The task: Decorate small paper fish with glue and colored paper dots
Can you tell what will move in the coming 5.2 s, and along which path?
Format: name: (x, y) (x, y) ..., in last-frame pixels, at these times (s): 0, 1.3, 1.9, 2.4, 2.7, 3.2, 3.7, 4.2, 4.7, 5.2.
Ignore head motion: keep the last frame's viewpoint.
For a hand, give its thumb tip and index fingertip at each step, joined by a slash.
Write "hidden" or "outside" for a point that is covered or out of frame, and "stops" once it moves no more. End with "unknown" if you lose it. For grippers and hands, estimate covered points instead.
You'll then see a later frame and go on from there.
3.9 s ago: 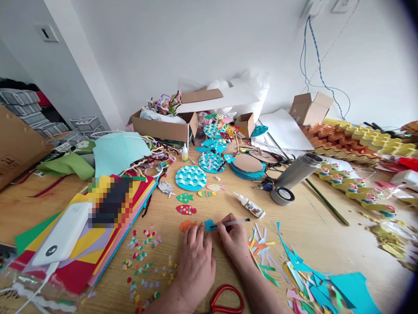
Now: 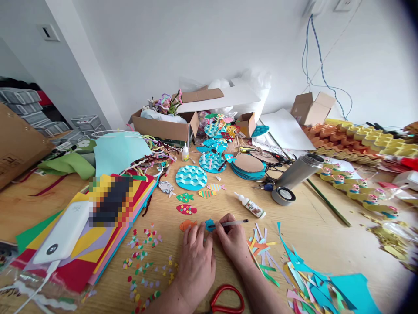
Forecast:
clear pen with black tip: (228, 223) (228, 225) (228, 225) (228, 225) (230, 224) (228, 224) (232, 225) (239, 225) (231, 227) (227, 228)
right hand: (216, 222)/(219, 228) (217, 224)/(219, 229) (217, 224)/(220, 230) (216, 224)/(220, 230) (217, 223)/(221, 230) (217, 224)/(220, 230) (219, 222)/(223, 229) (230, 217)/(232, 223) (225, 219)/(222, 216) (223, 222)/(220, 217)

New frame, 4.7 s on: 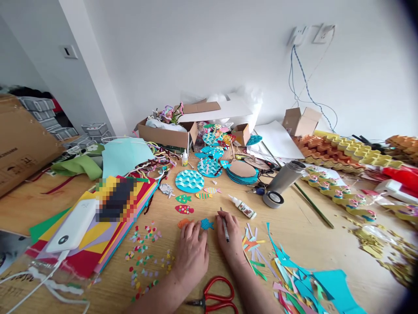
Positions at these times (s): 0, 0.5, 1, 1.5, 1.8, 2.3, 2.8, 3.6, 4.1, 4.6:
right hand: (219, 217)/(217, 215) (217, 220)/(215, 216) (217, 217)/(217, 224) (216, 219)/(218, 226) (216, 219)/(217, 226) (216, 219)/(217, 226) (216, 219)/(218, 225) (222, 216)/(218, 212) (217, 221)/(214, 216) (217, 222)/(213, 214)

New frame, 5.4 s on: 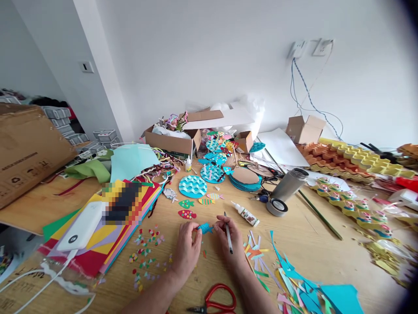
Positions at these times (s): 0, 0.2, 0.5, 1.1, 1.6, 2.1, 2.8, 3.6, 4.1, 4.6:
clear pen with black tip: (228, 233) (230, 232) (229, 231) (233, 231) (241, 220) (227, 201) (260, 241) (252, 255) (249, 255) (225, 256)
small blue paper fish: (205, 229) (205, 229) (205, 228) (208, 228) (218, 210) (217, 205) stops
small orange paper fish: (186, 229) (186, 229) (186, 229) (186, 229) (186, 229) (186, 229) (186, 229) (188, 229) (203, 230) (207, 231)
left hand: (199, 229)/(200, 230) (199, 229)/(200, 233) (200, 229)/(201, 234) (200, 229)/(202, 230) (200, 231)/(202, 226) (203, 236)/(208, 233) (196, 232)/(199, 227) (190, 245)/(191, 235) (206, 249)/(205, 237) (211, 250)/(209, 238)
right hand: (215, 224)/(217, 219) (217, 224)/(218, 219) (216, 226)/(217, 219) (219, 224)/(220, 220) (227, 208)/(231, 207) (226, 202)/(224, 199) (246, 222)/(248, 219) (242, 240)/(241, 238) (240, 239)/(236, 236) (219, 247)/(211, 234)

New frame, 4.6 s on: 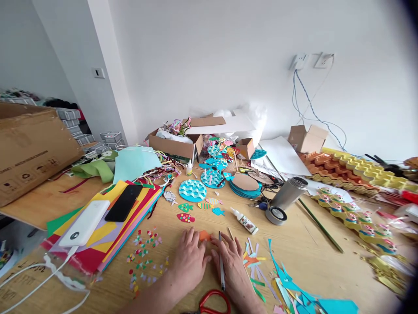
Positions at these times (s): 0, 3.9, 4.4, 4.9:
clear pen with black tip: (221, 261) (242, 266) (241, 265) (237, 259)
right hand: (216, 251)/(209, 238) (232, 246)/(231, 242) (232, 245)/(230, 242) (228, 241)/(225, 240)

